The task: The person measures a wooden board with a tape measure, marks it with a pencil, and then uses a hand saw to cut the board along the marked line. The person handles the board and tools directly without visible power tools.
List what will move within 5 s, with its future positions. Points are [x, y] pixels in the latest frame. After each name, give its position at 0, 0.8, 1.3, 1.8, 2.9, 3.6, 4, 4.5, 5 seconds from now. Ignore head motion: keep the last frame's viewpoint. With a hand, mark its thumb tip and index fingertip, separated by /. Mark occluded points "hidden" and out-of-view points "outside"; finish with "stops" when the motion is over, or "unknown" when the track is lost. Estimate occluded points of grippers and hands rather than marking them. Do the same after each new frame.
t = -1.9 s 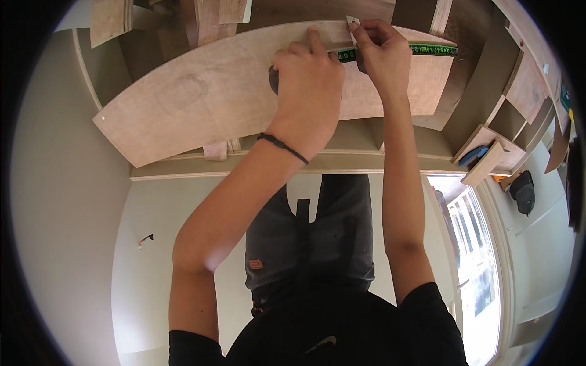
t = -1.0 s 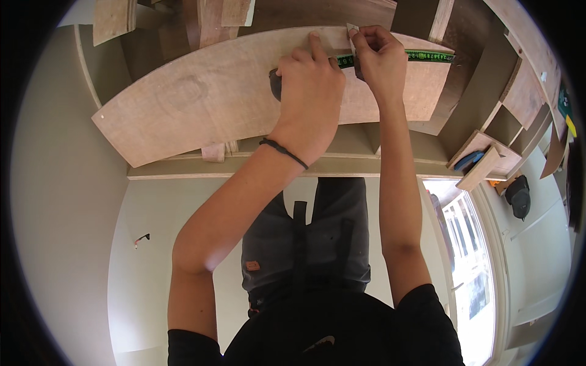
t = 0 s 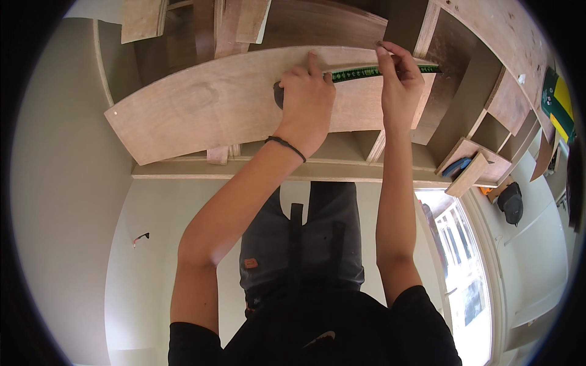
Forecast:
small metal blade: [380, 48] [346, 48] [345, 47] [346, 47] [346, 45] [343, 44] [360, 40] [337, 54] [336, 51]
right hand: [378, 51]/[375, 50] [346, 53]/[349, 56] [347, 51]/[350, 53] [348, 54]/[349, 55] [348, 53]/[349, 55] [344, 49]/[346, 51] [356, 49]/[359, 52] [336, 62]/[341, 61] [334, 64]/[340, 66]

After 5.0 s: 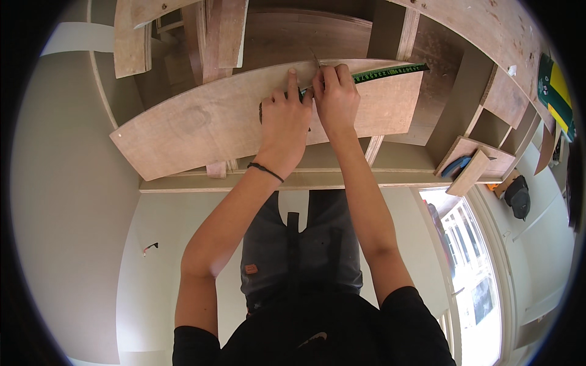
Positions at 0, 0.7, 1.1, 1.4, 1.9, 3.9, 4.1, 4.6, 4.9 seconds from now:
black tape measure with green tape: [272, 110] [274, 109] [277, 104] [281, 95] [272, 100] [282, 147] stops
small metal blade: [318, 64] hidden hidden hidden [394, 151] [359, 163] [348, 150] [345, 145] [353, 136]
left hand: [291, 120]/[303, 92] [294, 118]/[302, 93] [294, 112]/[300, 84] [289, 102]/[298, 81] [279, 113]/[288, 85] [285, 157]/[302, 138] stops
right hand: [318, 77]/[323, 79] [316, 72]/[322, 68] [312, 71]/[316, 59] [303, 65]/[307, 60] [392, 156]/[393, 156] [355, 171]/[358, 170] [346, 158]/[348, 156] [340, 152]/[342, 152] [350, 136]/[351, 138]

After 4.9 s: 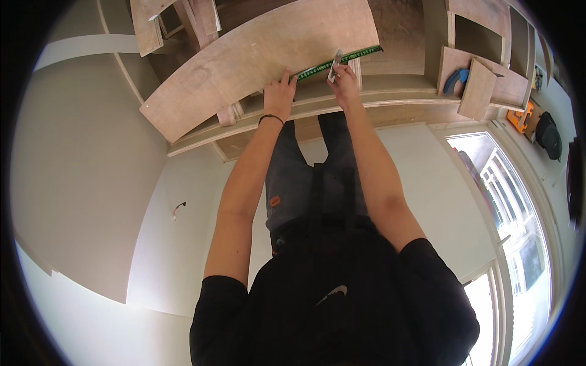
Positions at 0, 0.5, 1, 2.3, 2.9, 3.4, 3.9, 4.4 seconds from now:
small metal blade: [335, 66] [339, 60] [334, 57] [353, 46] [335, 59] [308, 68] [304, 70] [303, 69]
left hand: [283, 94]/[293, 77] [282, 88]/[289, 72] [278, 87]/[288, 68] [282, 82]/[291, 69] [282, 84]/[291, 70] [281, 83]/[292, 70] [282, 82]/[291, 70] [279, 88]/[293, 70]
right hand: [333, 66]/[335, 68] [337, 59]/[338, 60] [333, 61]/[336, 62] [348, 48]/[350, 51] [333, 64]/[337, 63] [310, 75]/[311, 71] stops

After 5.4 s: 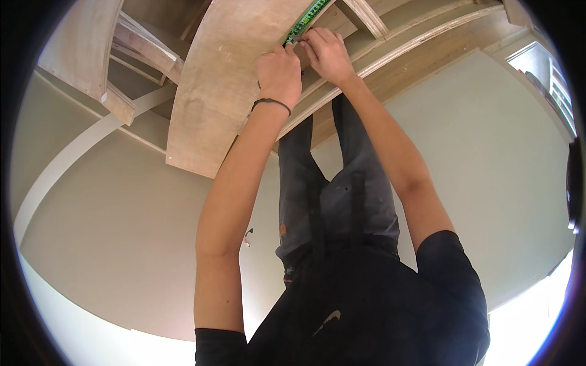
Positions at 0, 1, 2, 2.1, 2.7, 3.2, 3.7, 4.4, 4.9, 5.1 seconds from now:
left hand: [287, 68]/[284, 51] [289, 67]/[285, 50] [288, 68]/[285, 50] [287, 68]/[286, 49] [286, 70]/[287, 47] [285, 71]/[286, 48] [284, 76]/[288, 46] [284, 79]/[286, 52] [283, 86]/[285, 49] [283, 86]/[285, 49]

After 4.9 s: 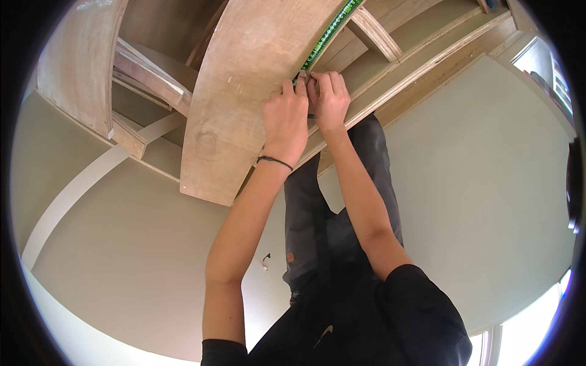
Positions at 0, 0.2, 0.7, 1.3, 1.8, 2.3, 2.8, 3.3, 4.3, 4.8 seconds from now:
black tape measure with green tape: [288, 95] [288, 95] [280, 95] [276, 91] [276, 91] [269, 89] [269, 90] [268, 90] [297, 108] [244, 196]
small metal blade: [307, 77] [307, 76] [306, 78] [308, 83] [308, 85] [307, 84] [309, 85] [312, 67] [416, 156] [429, 188]
left hand: [297, 116]/[297, 77] [297, 117]/[296, 78] [289, 114]/[291, 75] [283, 113]/[289, 71] [284, 113]/[290, 71] [278, 107]/[285, 67] [276, 102]/[285, 68] [277, 105]/[285, 67] [301, 124]/[293, 70] [252, 203]/[219, 176]
right hand: [313, 80]/[315, 78] [312, 80]/[315, 78] [311, 81]/[313, 77] [314, 82]/[315, 76] [315, 83]/[316, 79] [316, 83]/[315, 78] [318, 81]/[321, 79] [320, 70]/[320, 64] [415, 150]/[412, 149] [425, 176]/[423, 174]

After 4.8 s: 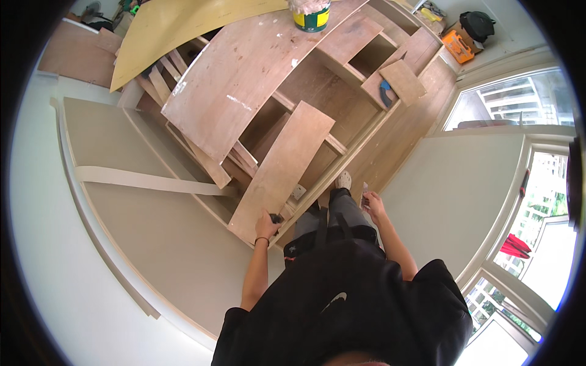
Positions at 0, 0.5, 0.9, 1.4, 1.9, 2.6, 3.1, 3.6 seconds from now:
black tape measure with green tape: [276, 219] [267, 169] [246, 63] [257, 37] [264, 36] stops
long plywood board: [282, 171] [282, 171] [282, 171] [282, 171] [282, 171] [290, 153] [283, 167] [285, 170]
small metal blade: [364, 194] [388, 214] [399, 190] [394, 169] [396, 100] [514, 173] [513, 178] [516, 182]
left hand: [279, 225]/[264, 208] [260, 167]/[262, 167] [246, 64]/[239, 66] [259, 44]/[254, 35] [265, 80]/[253, 69] [303, 162]/[297, 152] [290, 196]/[282, 190] [303, 194]/[300, 190]
right hand: [364, 194]/[364, 195] [387, 210]/[387, 211] [398, 191]/[399, 193] [394, 168]/[396, 170] [396, 102]/[396, 103] [512, 179]/[516, 179] [510, 183]/[513, 179] [499, 168]/[506, 162]

